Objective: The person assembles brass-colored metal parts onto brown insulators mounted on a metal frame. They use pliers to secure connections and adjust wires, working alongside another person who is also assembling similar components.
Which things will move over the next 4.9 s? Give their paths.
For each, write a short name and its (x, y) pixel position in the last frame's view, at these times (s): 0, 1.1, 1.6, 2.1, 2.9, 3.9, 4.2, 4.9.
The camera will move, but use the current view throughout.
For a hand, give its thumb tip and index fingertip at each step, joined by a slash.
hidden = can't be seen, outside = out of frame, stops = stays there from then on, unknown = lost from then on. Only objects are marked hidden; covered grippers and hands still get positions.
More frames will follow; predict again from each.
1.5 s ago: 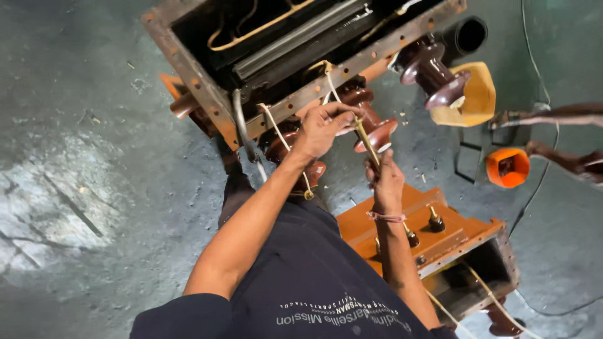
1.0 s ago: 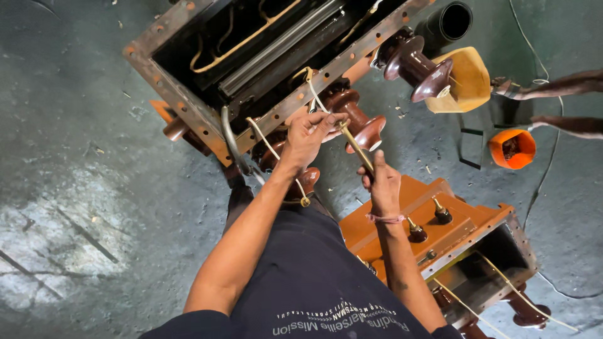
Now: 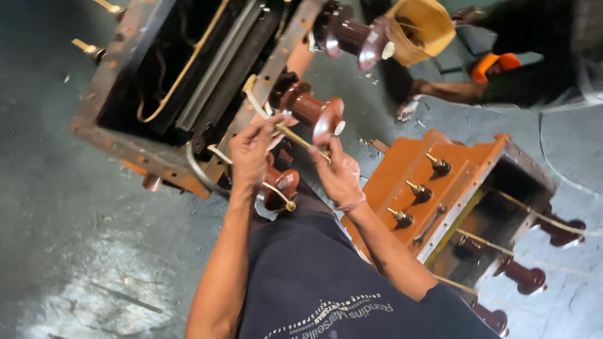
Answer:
brass terminal rod: (300, 141) (310, 155) (271, 144) stops
brass terminal rod: hidden (386, 53) (379, 51) (377, 50) hidden (295, 265) (279, 274) (278, 266)
white sleeved lead wire: (257, 106) (270, 121) (249, 121) stops
left hand: (270, 126)/(280, 118) (307, 160)/(309, 148) (285, 175)/(285, 162) (272, 171)/(272, 162) (361, 185)/(381, 156) (279, 256)/(272, 248) (271, 251)/(265, 245) (269, 250)/(274, 244)
right hand: (317, 148)/(314, 158) (315, 168)/(324, 152) (378, 44)/(385, 51) (376, 47)/(379, 53) (378, 169)/(376, 169) (330, 263)/(337, 274) (302, 269)/(306, 273) (300, 267)/(304, 269)

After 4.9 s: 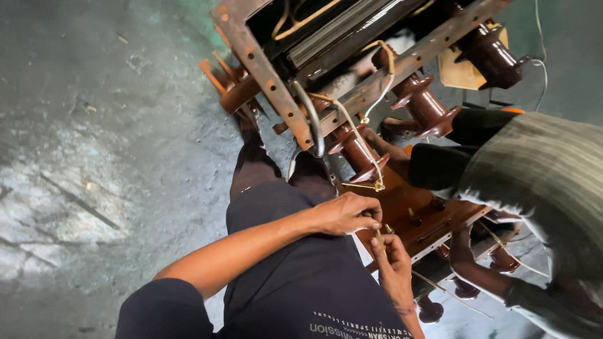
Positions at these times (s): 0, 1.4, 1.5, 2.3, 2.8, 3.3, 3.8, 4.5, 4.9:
brass terminal rod: (381, 242) (370, 241) (375, 254) (421, 215) (463, 205) (444, 205) (531, 73) outside (528, 13)
left hand: (375, 226)/(374, 220) (365, 225)/(360, 224) (371, 226)/(366, 226) (416, 200)/(411, 199) (443, 184)/(435, 183) (416, 190)/(416, 183) (424, 123)/(423, 116) (501, 13)/(498, 4) (536, 4)/outside
right hand: (378, 244)/(375, 246) (360, 239)/(350, 241) (362, 243)/(360, 238) (404, 209)/(391, 210) (434, 200)/(438, 190) (415, 196)/(418, 193) (519, 56)/(494, 52) outside (508, 8)/(497, 2)

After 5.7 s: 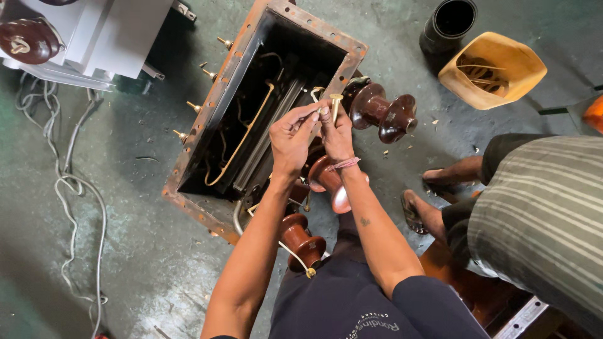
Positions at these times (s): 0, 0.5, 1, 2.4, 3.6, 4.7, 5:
brass terminal rod: (335, 108) (365, 164) (362, 157) (360, 159) (394, 148) (385, 142) (357, 158)
white sleeved lead wire: (315, 96) (313, 115) (311, 127) (312, 128) (316, 124) (312, 115) (309, 123)
left hand: (315, 115)/(320, 104) (328, 136)/(332, 127) (332, 151)/(336, 143) (335, 154)/(340, 147) (355, 142)/(358, 135) (356, 126)/(356, 114) (340, 153)/(341, 143)
right hand: (324, 109)/(319, 107) (364, 167)/(360, 168) (352, 168)/(357, 160) (360, 166)/(356, 171) (409, 158)/(402, 173) (392, 157)/(387, 183) (347, 175)/(353, 170)

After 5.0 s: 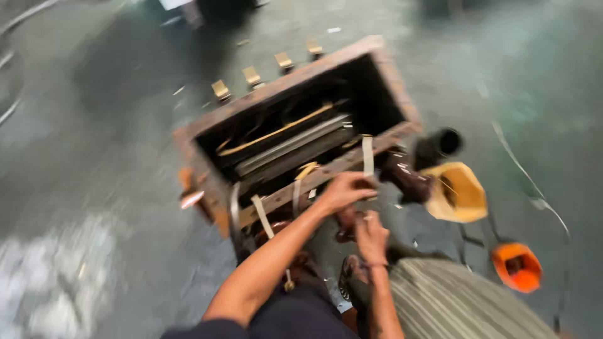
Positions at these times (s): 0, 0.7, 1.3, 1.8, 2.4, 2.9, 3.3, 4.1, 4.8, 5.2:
brass terminal rod: (367, 204) (328, 221) (322, 225) hidden hidden hidden (321, 221) stops
brass terminal rod: (289, 282) (289, 282) (289, 282) (289, 282) (289, 282) (289, 282) (294, 275) (246, 288) (232, 284) (226, 277)
red-handled pliers: hidden outside outside outside outside outside outside (276, 296) (288, 304) (297, 300)
white sleeved lead wire: (368, 157) (347, 177) (328, 207) hidden hidden hidden hidden hidden (326, 208) (326, 208)
cream sleeved lead wire: (265, 220) (265, 220) (265, 220) (265, 220) (265, 220) (265, 220) (278, 228) (250, 227) (235, 221) (232, 218)
left hand: (374, 194)/(377, 187) (343, 227)/(346, 219) (318, 222)/(323, 223) (191, 293)/(192, 287) (159, 302)/(162, 296) (266, 292)/(268, 279) (301, 270)/(288, 264) (257, 315)/(274, 294) (247, 293)/(273, 286) (249, 281)/(272, 279)
right hand: (359, 214)/(361, 212) outside outside outside outside outside outside (289, 324)/(302, 288) (287, 324)/(305, 293) (295, 324)/(314, 295)

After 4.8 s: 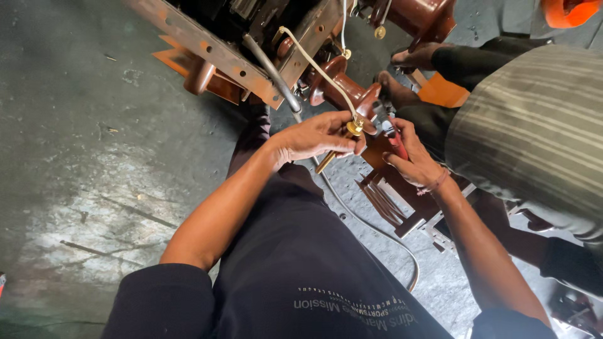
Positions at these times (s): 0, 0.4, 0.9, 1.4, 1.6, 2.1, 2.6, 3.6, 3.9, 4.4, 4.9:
brass terminal rod: (346, 54) (346, 54) (346, 54) (346, 54) (346, 54) (346, 54) (346, 54) (346, 54) (346, 54) (364, 64) (384, 76)
brass terminal rod: (338, 148) (335, 144) (328, 141) (326, 143) (328, 147) (340, 157) (343, 149) (333, 123) (313, 114) stops
red-handled pliers: (396, 139) (407, 131) (375, 126) (362, 123) (364, 128) (370, 143) (372, 148) (366, 230) (365, 209) (385, 194) (420, 177)
white sleeved lead wire: (344, 24) (344, 24) (344, 24) (344, 24) (344, 24) (344, 24) (344, 24) (344, 24) (344, 24) (331, 9) outside
cream sleeved lead wire: (322, 72) (323, 68) (313, 67) (308, 74) (305, 80) (314, 87) (316, 81) (305, 75) (297, 71) (290, 75) (290, 75)
left hand: (355, 148)/(374, 129) (357, 136)/(376, 123) (337, 151)/(352, 143) (349, 166)/(333, 157) (353, 149)/(338, 154) (356, 163)/(343, 165) (356, 139)/(350, 146) (339, 135)/(341, 121) (344, 139)/(349, 123) (357, 29)/(345, 12) (408, 69)/(406, 71)
right hand: (387, 157)/(392, 123) (396, 154)/(405, 119) (388, 151)/(385, 107) (374, 119)/(367, 95) (376, 128)/(378, 103) (380, 147)/(380, 124) (385, 160)/(392, 133) (353, 228)/(348, 221) (351, 212)/(348, 205) (368, 209)/(368, 195) (389, 182)/(395, 175)

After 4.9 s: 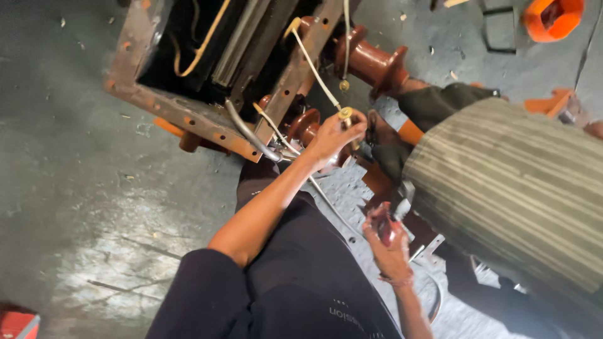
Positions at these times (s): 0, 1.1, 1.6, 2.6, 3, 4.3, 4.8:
brass terminal rod: (350, 127) (328, 120) (330, 123) (345, 118) hidden hidden (321, 110)
brass terminal rod: (344, 86) (344, 86) (344, 86) (344, 86) (344, 86) (352, 79) (358, 78)
red-handled pliers: (383, 224) (365, 104) (365, 114) (394, 137) (384, 197) (391, 71) (391, 66)
white sleeved lead wire: (316, 73) (307, 64) (300, 72) (314, 74) (304, 78) stops
white sleeved lead wire: (347, 40) (347, 40) (347, 40) (347, 40) (347, 40) (359, 12) (357, 1)
left hand: (366, 124)/(367, 124) (320, 126)/(336, 122) (338, 144)/(351, 141) (362, 109)/(359, 91) (355, 102)/(346, 86) (364, 87)/(368, 82) (378, 93)/(386, 77)
right hand: (362, 224)/(368, 217) (385, 109)/(374, 72) (382, 123)/(376, 88) (398, 157)/(408, 130) (374, 212)/(380, 203) (409, 90)/(408, 42) (409, 75)/(404, 36)

